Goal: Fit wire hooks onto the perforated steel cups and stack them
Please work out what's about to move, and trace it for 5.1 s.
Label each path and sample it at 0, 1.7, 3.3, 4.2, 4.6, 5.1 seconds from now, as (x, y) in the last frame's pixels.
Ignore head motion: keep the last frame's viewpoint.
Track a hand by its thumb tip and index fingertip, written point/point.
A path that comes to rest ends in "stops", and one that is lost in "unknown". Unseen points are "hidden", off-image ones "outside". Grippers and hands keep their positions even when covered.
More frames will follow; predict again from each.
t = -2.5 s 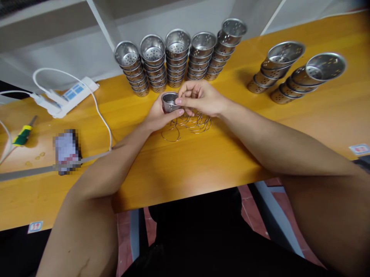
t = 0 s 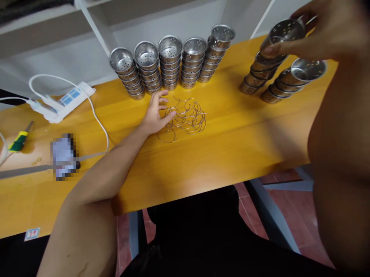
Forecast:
perforated steel cup: (284, 37) hidden hidden (272, 46) stops
perforated steel cup: hidden hidden hidden (155, 97) (147, 95) (100, 82)
perforated steel cup: hidden hidden (184, 98) (149, 104) (150, 107) (104, 93)
perforated steel cup: (221, 36) (220, 35) (222, 49) (212, 78) (222, 68) (217, 65)
left hand: (174, 115)/(167, 93) (174, 113)/(167, 90) (178, 119)/(165, 86) (163, 112)/(155, 89) (151, 104)/(147, 89) (109, 84)/(95, 81)
right hand: (262, 62)/(285, 30) (219, 53)/(218, 42) (200, 86)/(210, 61) (198, 99)/(197, 72) (211, 92)/(221, 58) (206, 84)/(217, 58)

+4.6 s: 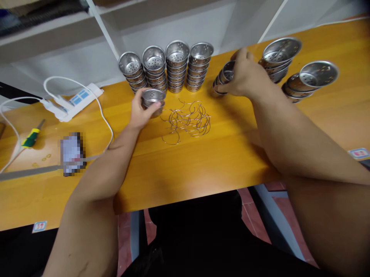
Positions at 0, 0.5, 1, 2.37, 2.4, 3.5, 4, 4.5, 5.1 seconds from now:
perforated steel cup: (153, 97) (108, 84) (110, 89) (144, 95) (146, 95) (164, 105) (170, 103) (170, 107) (172, 110)
perforated steel cup: (155, 109) (112, 94) (121, 96) (143, 108) (144, 109) stops
perforated steel cup: (229, 72) (224, 69) (220, 60) stops
thin wire hook: hidden hidden hidden hidden hidden (182, 99) (180, 98) (180, 100) (176, 106)
left hand: (156, 106)/(152, 91) (117, 86)/(103, 82) (108, 84)/(109, 88) (157, 105)/(142, 87) (159, 106)/(143, 87) (177, 116)/(164, 93) (176, 122)/(169, 92) (181, 122)/(171, 97) (183, 124)/(172, 101)
right hand: (216, 95)/(228, 62) (211, 87)/(224, 61) (214, 79)/(230, 49) (191, 119)/(190, 120) (191, 119)/(190, 120) (174, 99)/(179, 98) (173, 101)/(174, 99) (172, 105)/(174, 100) (169, 106)/(174, 103)

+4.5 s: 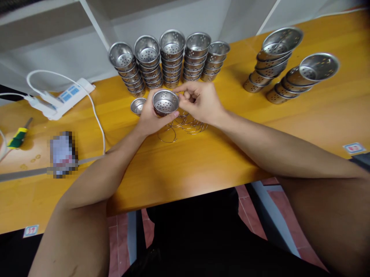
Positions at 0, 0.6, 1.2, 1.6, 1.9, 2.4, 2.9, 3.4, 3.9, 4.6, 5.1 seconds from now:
perforated steel cup: (165, 103) (168, 106) (166, 107) (166, 107) (166, 107) (162, 102) (167, 104) (170, 106) (168, 105) (223, 87) (225, 87)
thin wire hook: (176, 95) (172, 102) (173, 107) (171, 108) (171, 108) (168, 100) (166, 104) hidden hidden hidden hidden
left hand: (178, 119)/(166, 93) (179, 121)/(168, 97) (178, 120)/(171, 101) (178, 119)/(170, 102) (180, 119)/(171, 101) (177, 113)/(164, 92) (181, 120)/(166, 94) (182, 115)/(170, 95) (177, 123)/(168, 95) (171, 112)/(168, 92) (155, 110)/(144, 92)
right hand: (167, 101)/(169, 96) (164, 102)/(170, 99) (174, 113)/(176, 105) (169, 117)/(176, 107) (170, 117)/(175, 107) (169, 113)/(168, 106) (167, 114)/(161, 111) (165, 124)/(162, 105) (166, 123)/(165, 109) (216, 94)/(231, 94) (200, 93)/(203, 89)

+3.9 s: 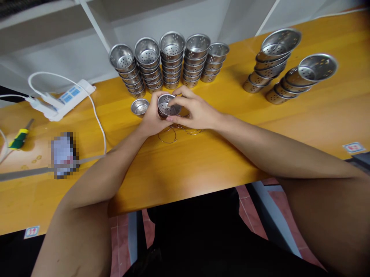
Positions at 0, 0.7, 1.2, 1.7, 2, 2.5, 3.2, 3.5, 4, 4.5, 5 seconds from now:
perforated steel cup: (169, 106) (223, 87) (225, 88) (228, 88) stops
perforated steel cup: (140, 108) (140, 108) (142, 106) (145, 107) (164, 106) (164, 103) (170, 108) (171, 108) (171, 108) (170, 108) (168, 108)
thin wire hook: hidden hidden hidden hidden hidden (183, 110) (177, 98) (176, 98) (173, 102) (174, 105) (174, 108)
left hand: (178, 124)/(168, 96) (172, 113)/(168, 93) (155, 110)/(144, 93) (159, 112)/(144, 91) (174, 120)/(163, 95) (176, 117)/(162, 89) (179, 121)/(171, 98) (180, 122)/(172, 96) (184, 123)/(172, 99) unknown
right hand: (166, 124)/(165, 110) (215, 94)/(231, 95) (200, 94)/(203, 90) (197, 117)/(192, 117) (196, 116)/(194, 119) (188, 116)/(184, 113) (172, 105)/(173, 101) (170, 103)/(170, 98) (168, 104)/(166, 100) (176, 111)/(176, 106) (177, 111)/(178, 107)

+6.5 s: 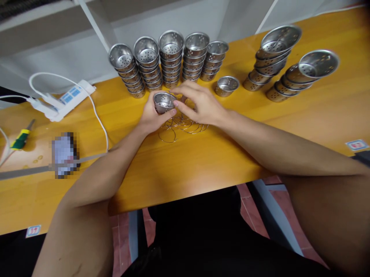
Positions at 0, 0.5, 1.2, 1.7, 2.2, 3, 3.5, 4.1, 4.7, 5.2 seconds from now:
perforated steel cup: (165, 102) (164, 102) (173, 106) hidden hidden (228, 78) stops
perforated steel cup: hidden hidden hidden hidden hidden (207, 78) (213, 55) (192, 74) (157, 100) (141, 98)
perforated steel cup: hidden hidden hidden hidden hidden (210, 68) (220, 39) (200, 56) (170, 88) (174, 90)
perforated steel cup: (217, 51) (217, 51) (217, 51) (217, 51) (217, 51) (217, 54) (233, 18) (212, 31) (178, 79) (180, 79)
left hand: (176, 116)/(166, 95) (176, 115)/(165, 93) (177, 129)/(169, 92) (176, 116)/(170, 95) (174, 116)/(171, 99) (174, 116)/(172, 100) (176, 116)/(171, 99) (178, 113)/(169, 90) (167, 108)/(159, 89) (154, 101)/(141, 85)
right hand: (172, 109)/(167, 98) (171, 109)/(170, 107) (170, 122)/(164, 90) unknown

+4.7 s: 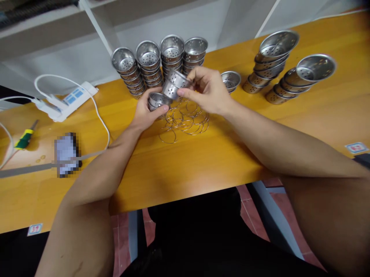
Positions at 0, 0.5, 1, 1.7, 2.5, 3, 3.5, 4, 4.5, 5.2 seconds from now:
perforated steel cup: (158, 102) (142, 99) (144, 101) stops
perforated steel cup: (171, 90) (175, 92) (175, 99) (164, 105) (165, 105) stops
perforated steel cup: (179, 82) (180, 81) (179, 91) (170, 95) (191, 85) (183, 95) stops
thin wire hook: hidden hidden hidden hidden hidden hidden hidden (184, 124) (184, 119) (187, 106)
left hand: (168, 110)/(160, 91) (155, 103)/(142, 86) (156, 105)/(142, 94) (177, 116)/(166, 90) (172, 117)/(164, 93) (177, 120)/(169, 96) (176, 121)/(171, 99) (176, 120)/(170, 100) (175, 120)/(170, 98) (175, 122)/(167, 97)
right hand: (171, 96)/(183, 89) (172, 93)/(185, 92) (173, 97)/(186, 96) (168, 107)/(176, 111) (187, 95)/(188, 98) (184, 102)/(182, 105) (202, 123)/(204, 114) (191, 127)/(191, 128) (192, 124)/(191, 125) (174, 104)/(180, 100)

